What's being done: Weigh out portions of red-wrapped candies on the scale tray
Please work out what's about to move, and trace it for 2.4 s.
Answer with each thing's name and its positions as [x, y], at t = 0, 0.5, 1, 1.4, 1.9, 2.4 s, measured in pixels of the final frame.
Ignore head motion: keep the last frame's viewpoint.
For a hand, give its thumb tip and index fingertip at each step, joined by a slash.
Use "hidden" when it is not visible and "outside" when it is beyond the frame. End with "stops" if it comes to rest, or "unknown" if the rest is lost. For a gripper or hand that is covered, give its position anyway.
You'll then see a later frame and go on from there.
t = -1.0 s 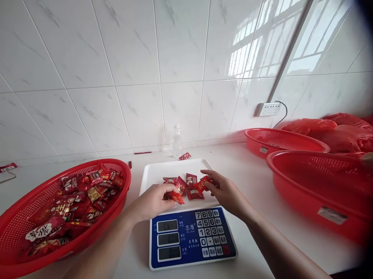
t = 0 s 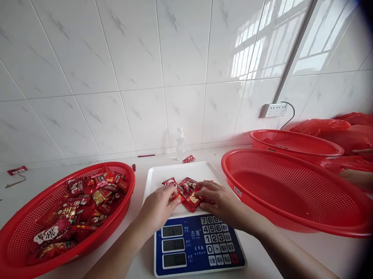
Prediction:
left hand: [178, 199]/[177, 199] [179, 189]/[180, 181] [148, 202]/[151, 199] [147, 202]/[151, 200] [149, 203]/[152, 201] [150, 204]/[155, 202]
right hand: [200, 205]/[193, 199] [208, 191]/[197, 183] [199, 190]/[193, 183] [212, 178]/[200, 175] [203, 177]/[202, 165] [186, 182]/[180, 173]

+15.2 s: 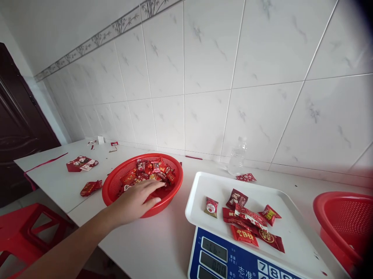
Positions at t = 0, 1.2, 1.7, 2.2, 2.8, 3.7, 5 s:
large red snack packets: hidden hidden hidden [210, 193] [307, 224] [218, 168] [190, 156]
small candy with white round label: [212, 207] [212, 207] [212, 207] [212, 207] [213, 205] [221, 202] [221, 202]

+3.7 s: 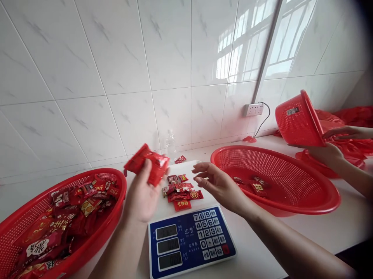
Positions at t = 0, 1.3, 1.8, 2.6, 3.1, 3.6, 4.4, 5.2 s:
large red snack packets: [148, 164] [120, 162] [120, 163] [122, 163] [121, 164] stops
long red candy with gold emblem: [195, 195] [195, 195] [195, 195] [195, 195] [195, 195] [195, 195] [195, 195] [167, 192]
small candy with white round label: [166, 191] [166, 191] [166, 191] [166, 191] [166, 191] [169, 181] [170, 180] [167, 181]
left hand: [149, 158]/[155, 154] [111, 156]/[115, 148] [111, 156]/[114, 145] [113, 156]/[116, 146] [114, 155]/[117, 145] [114, 156]/[119, 148] stops
right hand: [196, 178]/[194, 170] [187, 198]/[182, 190] [180, 205]/[175, 196] [189, 185]/[182, 177] [180, 186]/[176, 178] [172, 191]/[167, 179] [195, 192]/[190, 179] [172, 192]/[170, 179]

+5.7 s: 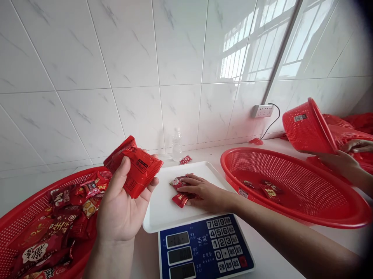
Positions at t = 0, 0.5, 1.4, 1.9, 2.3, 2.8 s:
long red candy with gold emblem: [181, 199] [182, 199] [190, 172] [189, 175] [178, 197] [178, 197]
left hand: [128, 156]/[133, 148] [131, 156]/[138, 150] [132, 156]/[138, 150] [134, 156]/[138, 146] [137, 156]/[141, 148] [137, 157]/[141, 148]
right hand: [185, 204]/[176, 191] [188, 203]/[179, 191] [193, 170]/[191, 168] [191, 169]/[188, 171] [195, 166]/[193, 163] [203, 173]/[198, 169]

